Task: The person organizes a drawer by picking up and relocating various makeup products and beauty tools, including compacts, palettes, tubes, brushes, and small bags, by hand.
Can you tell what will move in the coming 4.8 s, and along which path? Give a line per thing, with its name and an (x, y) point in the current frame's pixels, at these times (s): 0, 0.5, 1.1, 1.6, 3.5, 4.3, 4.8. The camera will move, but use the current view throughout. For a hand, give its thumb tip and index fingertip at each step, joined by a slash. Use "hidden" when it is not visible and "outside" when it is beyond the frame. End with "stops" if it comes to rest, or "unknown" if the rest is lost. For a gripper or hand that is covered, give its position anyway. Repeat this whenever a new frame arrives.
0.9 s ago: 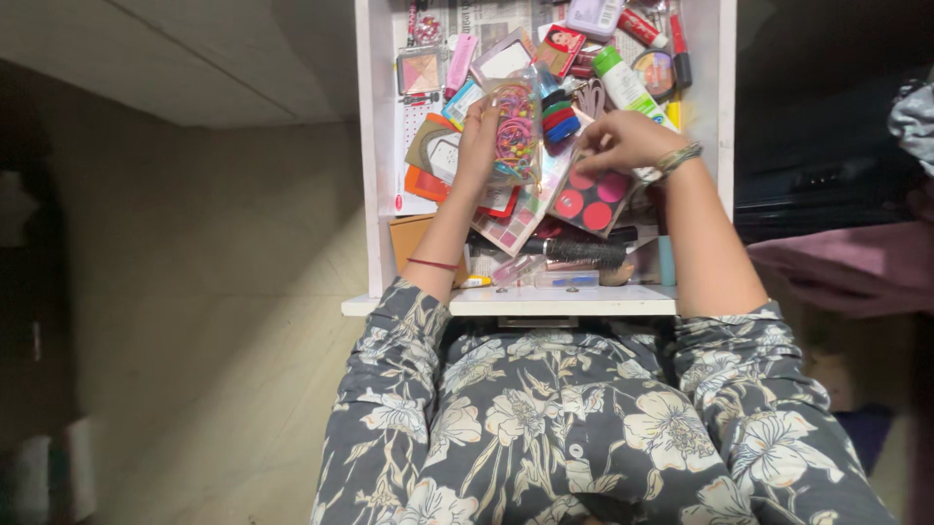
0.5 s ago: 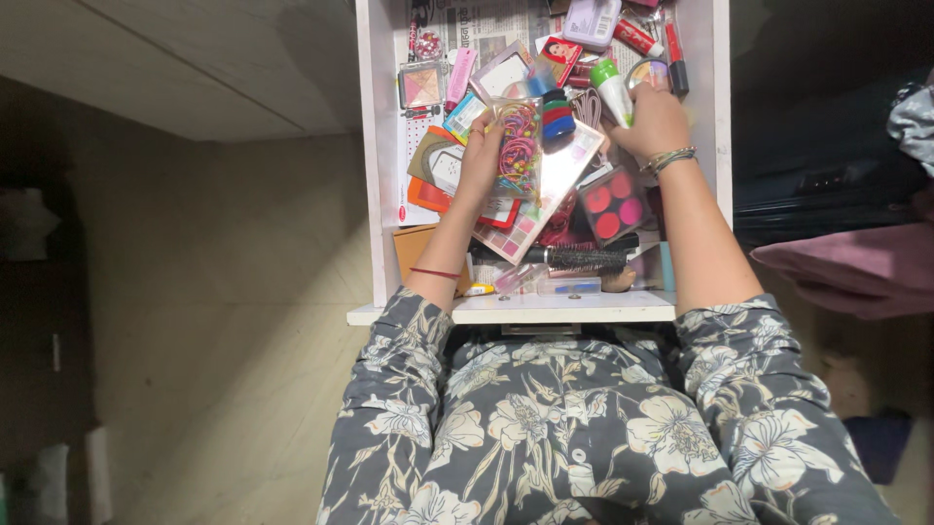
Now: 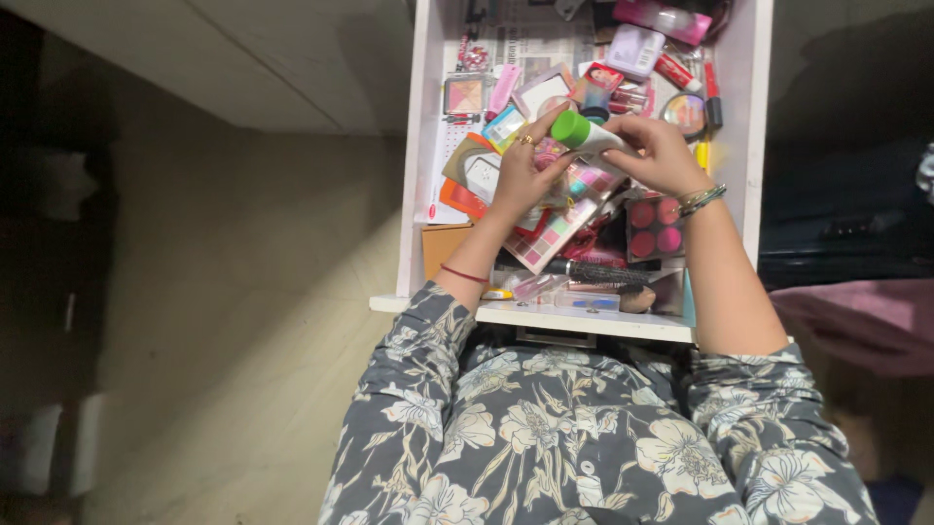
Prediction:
clear bag of colorful hair ties: (549, 163) (549, 176) (560, 185) (554, 166) (559, 160) (543, 167) (545, 154)
white tube with green cap: (595, 141) (580, 156) (589, 156) (533, 163) hidden hidden hidden
left hand: (575, 154)/(559, 99) (563, 148)/(550, 103) (566, 143)/(559, 129) (514, 109)/(528, 120) (536, 120)/(548, 111) (551, 165)/(554, 158) (566, 175)/(548, 139)
right hand: (608, 156)/(603, 134) (585, 152)/(576, 138) (606, 145)/(611, 129) (682, 129)/(703, 92) unknown

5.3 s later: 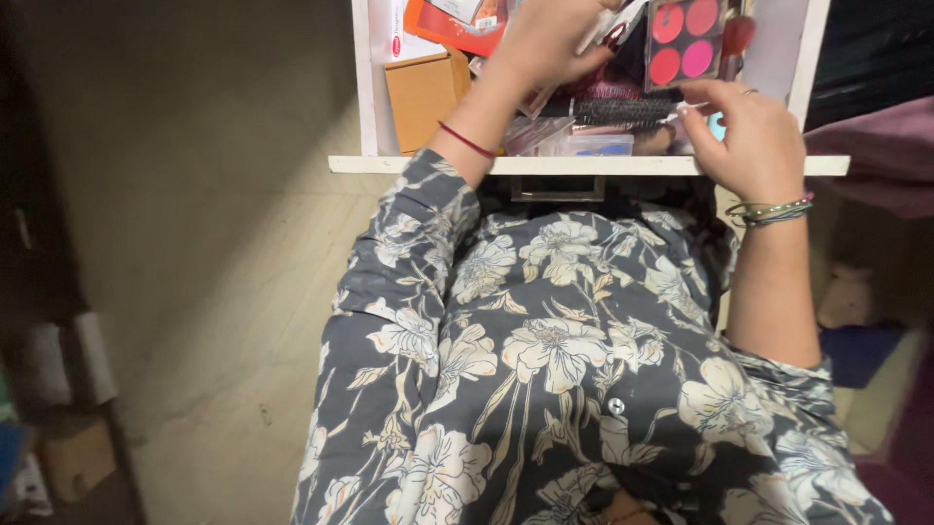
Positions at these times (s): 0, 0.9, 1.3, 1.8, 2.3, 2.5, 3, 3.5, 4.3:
black round hairbrush: (601, 111) (603, 40) outside outside outside outside outside outside hidden
long multicolor eyeshadow palette: (572, 44) (572, 44) (573, 44) outside stops
right hand: (688, 110)/(689, 99) (692, 98)/(699, 71) (592, 89)/(612, 30) outside outside outside outside outside outside

